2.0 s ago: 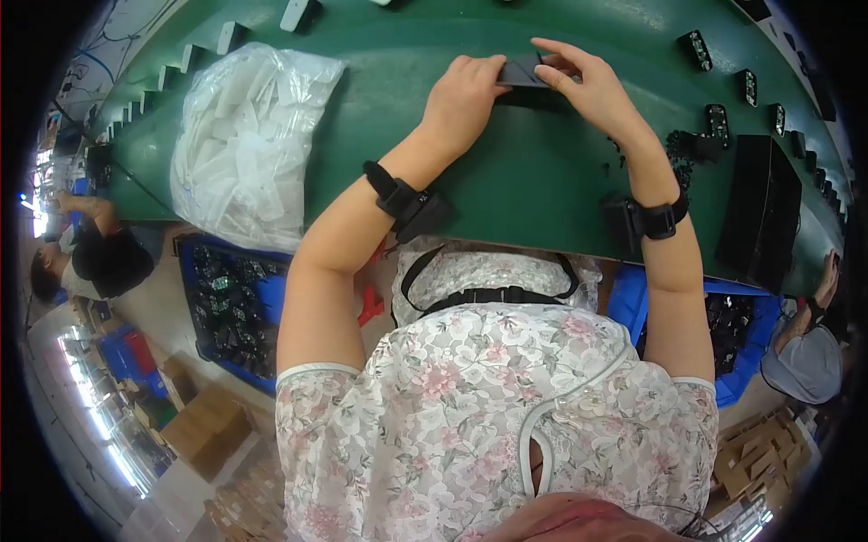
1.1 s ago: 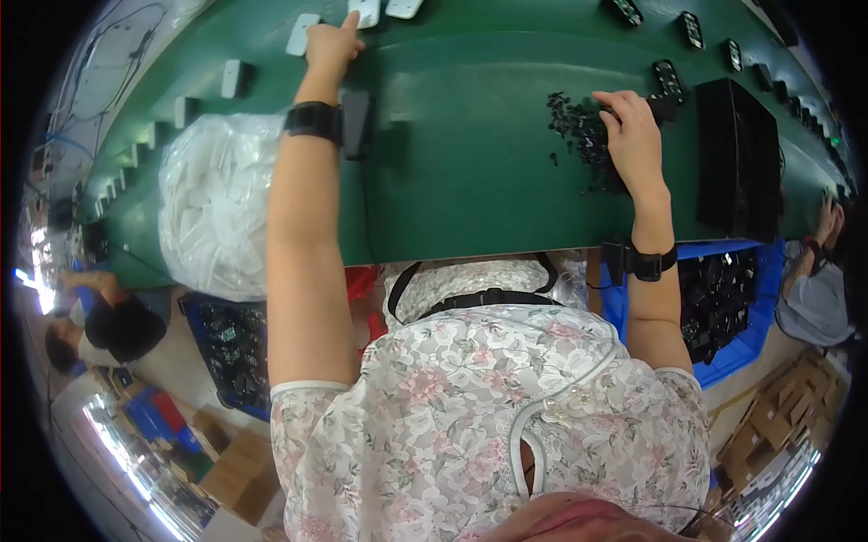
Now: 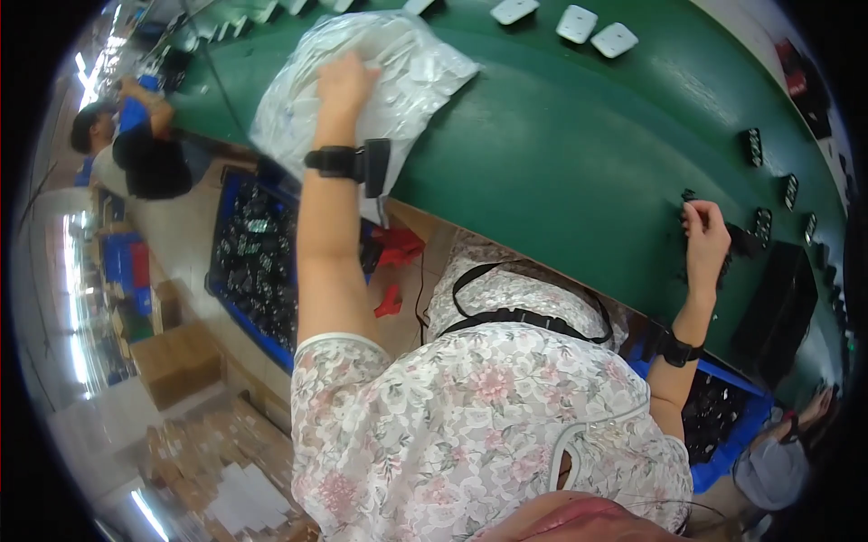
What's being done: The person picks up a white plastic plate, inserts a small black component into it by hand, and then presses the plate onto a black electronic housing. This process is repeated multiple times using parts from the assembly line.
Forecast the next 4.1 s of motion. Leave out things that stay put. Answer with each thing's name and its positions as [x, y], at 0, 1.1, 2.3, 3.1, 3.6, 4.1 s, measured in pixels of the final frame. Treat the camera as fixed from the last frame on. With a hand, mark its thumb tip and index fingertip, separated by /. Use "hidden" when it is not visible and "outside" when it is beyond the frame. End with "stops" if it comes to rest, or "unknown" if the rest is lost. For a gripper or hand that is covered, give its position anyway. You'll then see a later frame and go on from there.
white plastic plate: hidden [642, 218] [631, 205] [605, 170] [598, 155] [605, 170]
black electronic housing: [753, 146] [753, 146] [753, 146] [753, 146] [685, 121] [623, 165]
small black component: hidden [633, 215] hidden [590, 161] [592, 150] hidden
left hand: [374, 71]/[353, 64] [623, 212]/[630, 207] [612, 212]/[607, 202] [579, 146]/[580, 142] [594, 178]/[589, 133] [566, 164]/[599, 138]
right hand: [691, 205]/[689, 203] [641, 223]/[638, 225] [621, 220]/[631, 222] [673, 145]/[687, 128] [691, 118]/[698, 103] [631, 185]/[631, 151]

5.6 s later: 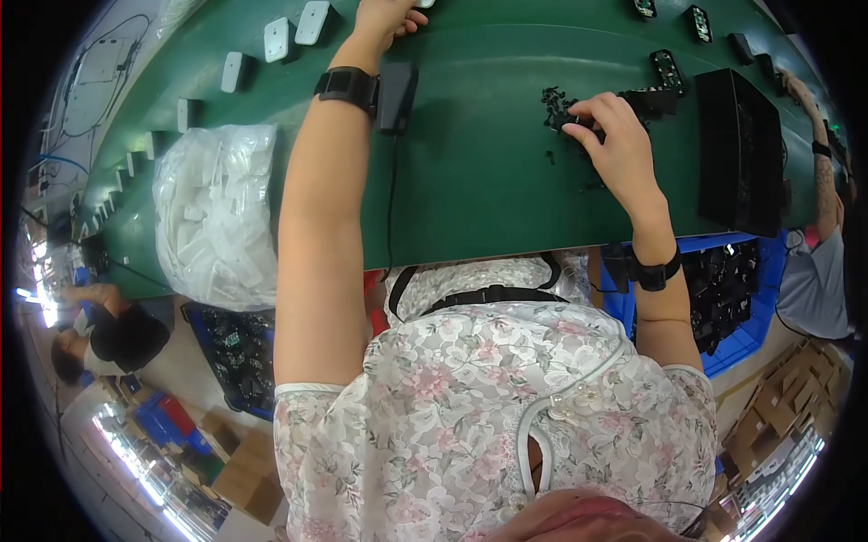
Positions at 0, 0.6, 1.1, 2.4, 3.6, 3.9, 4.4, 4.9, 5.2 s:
white plastic plate: [425, 3] [340, 14] stops
black electronic housing: [419, 9] [357, 19] stops
white plastic plate: hidden hidden hidden [455, 157] [454, 169] [464, 159] [438, 121] [443, 109] [462, 103]
black electronic housing: [644, 5] [644, 5] [644, 5] [644, 5] [644, 5] [644, 5] outside [516, 69] [478, 80]
small black component: hidden hidden [524, 142] [450, 159] [454, 173] [455, 161] [435, 114] [441, 100] [469, 100]
left hand: outside/[414, 5] [291, 185]/[286, 181] [223, 174]/[212, 174] [445, 174]/[437, 150] [446, 177]/[441, 171] [447, 168]/[450, 150] [428, 98]/[419, 88] [453, 147]/[427, 103] [446, 121]/[436, 82]
right hand: [572, 126]/[580, 109] [556, 138]/[557, 132] [530, 141]/[530, 136] [463, 167]/[469, 161] [469, 167]/[477, 149] [468, 164]/[481, 152] outside [531, 73]/[523, 40] [507, 82]/[493, 49]

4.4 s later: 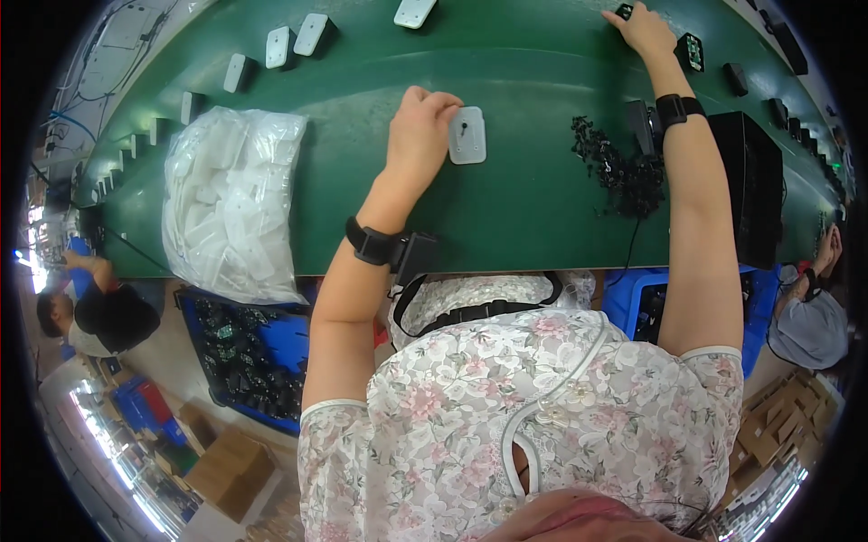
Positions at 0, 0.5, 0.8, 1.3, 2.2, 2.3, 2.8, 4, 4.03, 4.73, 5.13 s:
white plastic plate: [467, 134] [473, 127] [490, 129] [497, 85] [505, 26] [505, 10] [576, 99] outside outside [405, 20] [405, 20]
black electronic housing: [625, 14] [550, 99] [517, 112] [484, 139] [510, 42] [506, 26] [582, 79] [483, 10] [476, 12] [423, 26] [423, 26]
small black component: [464, 127] [472, 114] [498, 118] hidden hidden hidden hidden hidden hidden hidden hidden
left hand: [459, 111]/[451, 100] [477, 161]/[459, 115] [473, 135]/[470, 96] [447, 133]/[475, 104] [490, 31]/[481, 32] [488, 12]/[483, 18] [552, 95]/[542, 85] outside/[453, 15] outside/[448, 14] [234, 206]/[214, 205] [267, 223]/[233, 201]
right hand: [611, 15]/[643, 2] [558, 99]/[554, 68] [536, 105]/[528, 73] [505, 126]/[490, 98] [593, 80]/[598, 65] [592, 107]/[600, 91] [578, 74]/[560, 61] [583, 132]/[588, 124] [585, 131]/[589, 123] [580, 130]/[576, 123] [560, 136]/[553, 129]

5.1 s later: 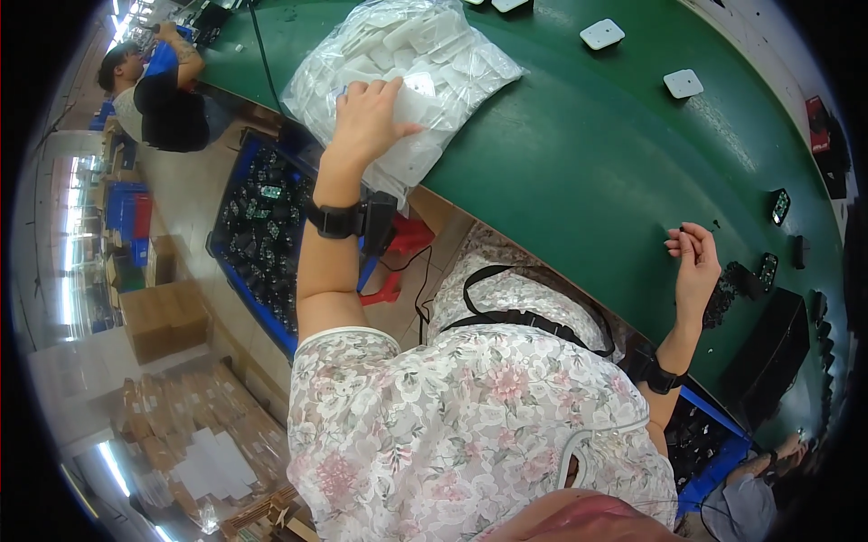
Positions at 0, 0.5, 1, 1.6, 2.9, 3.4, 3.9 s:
white plastic plate: hidden hidden hidden hidden hidden [570, 74] [656, 216]
small black component: hidden [669, 222] [673, 226] [669, 221] [669, 228] [669, 221] [652, 217]
left hand: [415, 123]/[401, 81] [468, 68]/[435, 21] [458, 83]/[442, 41] [409, 49]/[395, 18] [550, 107]/[554, 77] [581, 77]/[573, 64] [642, 213]/[646, 205]
right hand: [685, 232]/[682, 223] [674, 227]/[670, 218] [677, 233]/[674, 224] [673, 227]/[670, 218] [671, 234]/[669, 230] [671, 232]/[670, 230] [657, 231]/[660, 232]

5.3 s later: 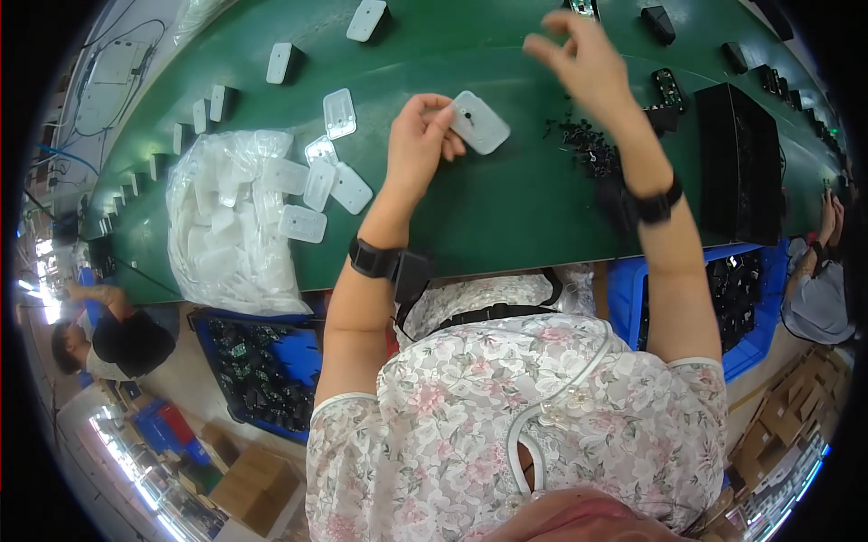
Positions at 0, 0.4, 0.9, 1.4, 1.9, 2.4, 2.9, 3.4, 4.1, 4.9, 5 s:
white plastic plate: [477, 122] [469, 116] [491, 116] hidden hidden hidden [438, 14] [384, 26] stops
black electronic housing: [583, 7] [553, 3] [521, 68] [490, 114] [488, 114] [507, 103] [434, 26] [393, 34] stops
white plastic plate: [339, 112] [339, 112] [339, 112] [339, 112] [339, 112] [339, 112] [339, 112] [339, 112] [345, 93] [484, 180] [483, 186]
small black component: [468, 115] [468, 105] [497, 116] hidden hidden hidden hidden hidden hidden hidden hidden
small black component: hidden hidden hidden hidden hidden hidden hidden hidden [581, 124] [512, 163] [500, 170]
left hand: [447, 111]/[452, 108] [478, 111]/[445, 71] [470, 130]/[476, 86] [451, 130]/[481, 94] [441, 130]/[482, 95] [481, 123]/[487, 82] [430, 2]/[437, 16] [370, 13]/[352, 25] [353, 98]/[334, 90] [486, 176]/[497, 164] [485, 178]/[493, 168]
right hand: [535, 46]/[552, 24] outside [541, 80]/[536, 49] [509, 125]/[499, 94] [506, 127]/[494, 94] [512, 102]/[500, 76] [572, 144]/[577, 117] [574, 133]/[581, 129] [584, 121]/[591, 123] [510, 167]/[512, 149] [508, 171]/[508, 156]

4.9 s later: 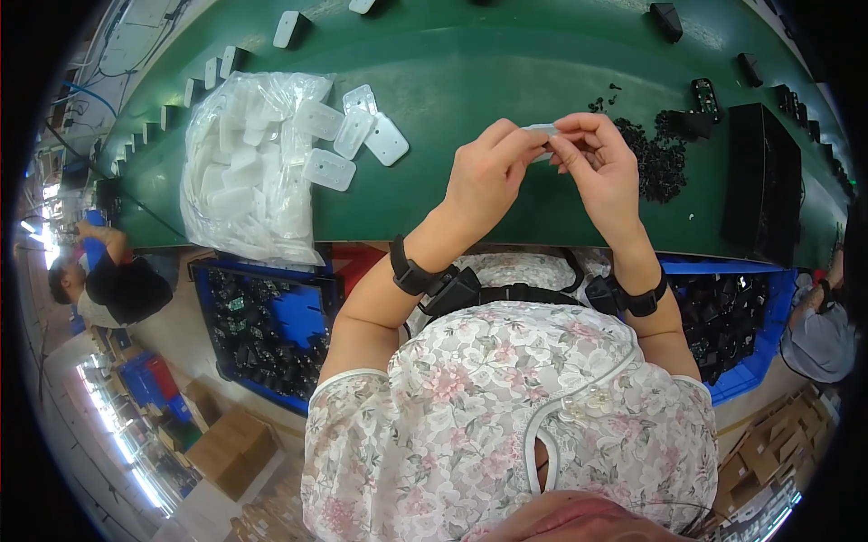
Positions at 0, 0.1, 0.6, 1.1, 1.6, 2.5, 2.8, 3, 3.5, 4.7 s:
white plastic plate: [540, 140] [538, 146] [540, 138] [536, 134] [544, 149] [496, 89] [516, 99] [517, 102] hidden outside
black electronic housing: [665, 20] [665, 20] [665, 20] [665, 20] [665, 20] [616, 3] [613, 30] [594, 33] [514, 100] [528, 6]
small black component: [557, 137] [546, 141] [532, 145] hidden hidden [495, 92] [523, 104] [526, 102] hidden hidden
left hand: [530, 146]/[544, 136] [528, 149]/[538, 139] [525, 154]/[524, 121] [526, 149]/[522, 130] [533, 154]/[532, 135] [511, 115]/[483, 78] [503, 123]/[505, 86] [500, 116]/[510, 77] [476, 117]/[502, 86] outside/[513, 8]
right hand: [556, 140]/[559, 124] [554, 144]/[555, 129] [550, 157]/[556, 156] [541, 147]/[549, 147] [548, 154]/[558, 140] outside [617, 36]/[622, 14] [602, 43]/[602, 16] [536, 112]/[520, 80] [614, 83]/[621, 82]

